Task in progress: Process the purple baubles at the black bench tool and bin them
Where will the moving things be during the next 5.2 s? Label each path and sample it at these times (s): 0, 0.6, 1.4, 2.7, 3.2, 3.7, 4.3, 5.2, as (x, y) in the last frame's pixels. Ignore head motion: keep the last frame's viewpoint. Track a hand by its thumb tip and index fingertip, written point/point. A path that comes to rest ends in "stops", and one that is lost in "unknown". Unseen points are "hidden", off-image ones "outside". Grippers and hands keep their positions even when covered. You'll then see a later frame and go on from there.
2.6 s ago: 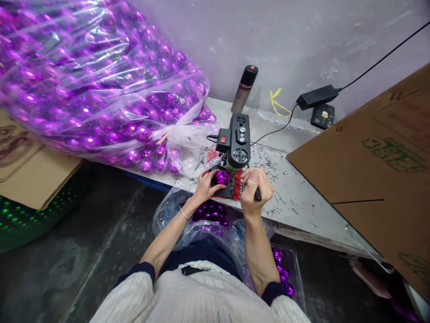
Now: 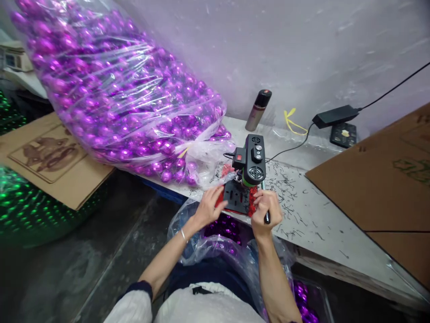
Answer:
black bench tool lever: (267, 216) (265, 217) (275, 211) (262, 219) (261, 219) (270, 216) (268, 215) (266, 216)
large clear bag of purple baubles: (128, 100) (130, 102) (144, 111) (144, 111) (144, 111) (144, 111) (144, 111) (134, 109)
left hand: (225, 205)/(224, 188) (195, 170)/(192, 167) (236, 194)/(231, 180) (244, 199)/(238, 185) (244, 199)/(238, 185) (244, 199)/(238, 184) (211, 178)/(211, 172) (200, 167)/(204, 162)
right hand: (264, 200)/(254, 208) (262, 200)/(252, 207) (269, 193)/(259, 202) (259, 204)/(250, 206) (258, 206)/(250, 207) (267, 198)/(255, 205) stops

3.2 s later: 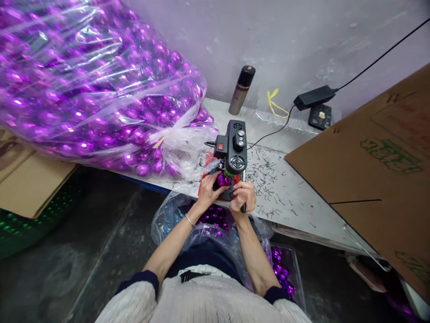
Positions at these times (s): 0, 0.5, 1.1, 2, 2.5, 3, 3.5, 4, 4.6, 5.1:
shiny purple bauble: hidden hidden hidden (187, 153) (194, 154) (196, 161) (197, 166) (219, 179) (221, 178) (223, 180)
black bench tool lever: (243, 205) (251, 202) (249, 202) (248, 203) (247, 204) (248, 204) (259, 196) (257, 198) (255, 200) (252, 203)
large clear bag of purple baubles: (99, 90) (99, 90) (99, 90) (77, 85) (90, 90) stops
left hand: (228, 186)/(222, 172) (228, 186)/(222, 171) (194, 167)/(194, 161) (181, 156)/(185, 151) (199, 160)/(193, 153) (200, 161)/(195, 157) (196, 166)/(197, 159) (224, 185)/(218, 171) (227, 185)/(221, 171) (229, 186)/(222, 172)
right hand: (240, 193)/(233, 195) (249, 185)/(238, 193) (248, 185)/(237, 194) (247, 187)/(236, 194) (246, 188)/(235, 194) (245, 188)/(235, 194) (254, 178)/(243, 188) (253, 179)/(242, 189) (250, 182)/(241, 191) (248, 186)/(238, 192)

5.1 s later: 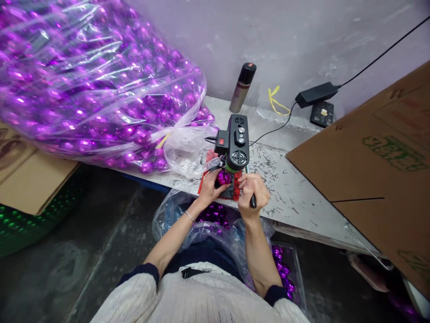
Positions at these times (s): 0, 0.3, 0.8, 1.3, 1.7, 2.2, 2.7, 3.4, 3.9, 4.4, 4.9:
shiny purple bauble: hidden hidden hidden hidden hidden hidden hidden (197, 148) (197, 149) (210, 178) (222, 176)
black bench tool lever: (253, 200) (245, 204) (245, 203) (244, 203) (259, 192) (250, 199) (249, 202) (247, 202) (247, 201) (251, 199) (252, 198)
large clear bag of purple baubles: (99, 89) (99, 89) (99, 89) (99, 89) (99, 89) (99, 89) (65, 59) (64, 79) stops
left hand: (229, 184)/(223, 170) (229, 185)/(223, 170) (228, 184)/(223, 170) (228, 184)/(223, 170) (228, 186)/(222, 170) (205, 169)/(206, 161) (193, 120)/(194, 110) (199, 146)/(198, 143) (204, 156)/(201, 144) (212, 179)/(210, 173) (226, 183)/(219, 169)
right hand: (248, 183)/(239, 189) (242, 188)/(234, 191) (242, 191)/(233, 192) (241, 191)/(233, 192) (253, 176)/(241, 187) (246, 183)/(237, 191) (245, 185)/(236, 192) (244, 186)/(235, 192) (245, 185)/(236, 193) (247, 182)/(238, 190) (248, 181)/(238, 188)

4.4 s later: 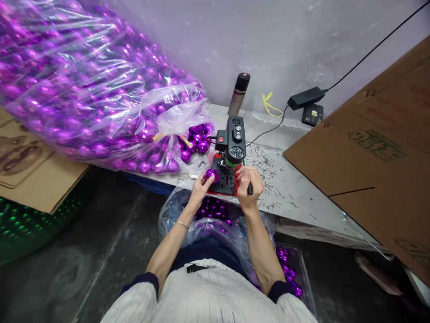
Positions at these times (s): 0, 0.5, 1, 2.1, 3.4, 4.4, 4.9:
shiny purple bauble: (212, 176) (223, 175) (225, 175) (225, 175) hidden hidden hidden
shiny purple bauble: (203, 146) (203, 146) (203, 146) (203, 146) (205, 146) (225, 175) (225, 174)
black bench tool lever: (250, 188) (251, 187) (248, 191) (244, 193) (253, 189) (251, 190) (244, 196)
left hand: (214, 176)/(212, 172) (227, 181)/(220, 168) (229, 182)/(222, 168) (229, 182)/(222, 169) (209, 153)/(206, 140) (229, 182)/(223, 168) (229, 183)/(223, 169)
right hand: (246, 174)/(238, 182) (246, 172)/(238, 179) (244, 177)/(235, 182) (242, 181)/(234, 185) (247, 176)/(239, 183) (243, 177)/(238, 184) (241, 185)/(236, 190)

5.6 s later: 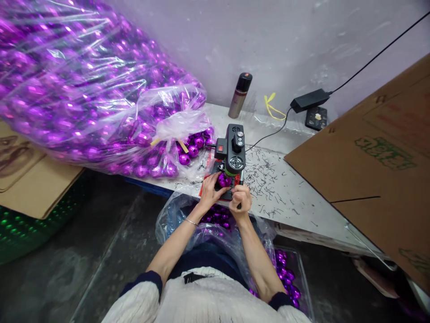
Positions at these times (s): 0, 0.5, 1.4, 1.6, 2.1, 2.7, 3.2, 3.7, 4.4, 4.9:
shiny purple bauble: (224, 180) (223, 205) hidden hidden hidden hidden hidden hidden hidden hidden
shiny purple bauble: (193, 152) (193, 152) (198, 145) (196, 156) (216, 180) (212, 180) (225, 180) stops
black bench tool lever: (239, 205) (252, 200) (247, 201) (249, 201) (251, 200) (253, 198) (253, 199) (247, 204) stops
left hand: (228, 185)/(222, 173) (224, 214)/(224, 196) (202, 150)/(198, 138) (196, 153)/(195, 148) (222, 184)/(215, 171) (214, 178)/(213, 175) (227, 185)/(222, 172) stops
right hand: (238, 195)/(232, 199) (248, 184)/(238, 192) (244, 187)/(235, 195) (245, 186)/(236, 194) (247, 185)/(238, 193) (248, 182)/(240, 191) (247, 183)/(239, 190) (242, 190)/(235, 196) (241, 194)/(234, 198) (245, 191)/(236, 197)

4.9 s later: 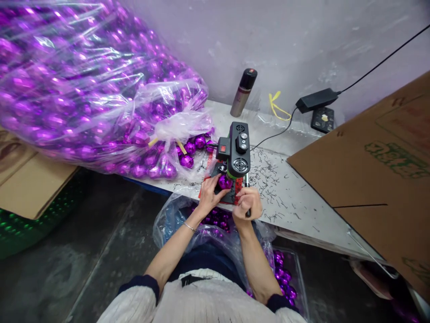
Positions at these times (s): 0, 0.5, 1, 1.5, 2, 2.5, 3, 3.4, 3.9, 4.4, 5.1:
shiny purple bauble: (225, 182) (221, 217) hidden hidden hidden hidden hidden hidden hidden hidden hidden
shiny purple bauble: (187, 161) (187, 161) (188, 160) (199, 159) (216, 180) (224, 182) (225, 182) (225, 182) (226, 181) (223, 183) hidden
black bench tool lever: (248, 211) (254, 207) (252, 206) (251, 207) (253, 207) (252, 207) (247, 210) (247, 210) (245, 209) (263, 197) (252, 207)
left hand: (228, 188)/(222, 174) (225, 229)/(221, 206) (191, 164)/(188, 153) (203, 161)/(198, 152) (220, 183)/(214, 172) (229, 189)/(223, 173) (229, 190)/(224, 173) (230, 191)/(224, 174) (229, 189)/(224, 173) (228, 191)/(221, 174) (188, 150)/(192, 139)
right hand: (247, 196)/(237, 203) (250, 188)/(241, 198) (249, 190)/(239, 199) (248, 191)/(238, 199) (248, 190)/(240, 198) (248, 191)/(238, 197) (243, 198)/(236, 201) (244, 201)/(236, 203) (244, 200)/(236, 201) (257, 181)/(245, 191) (248, 190)/(239, 200)

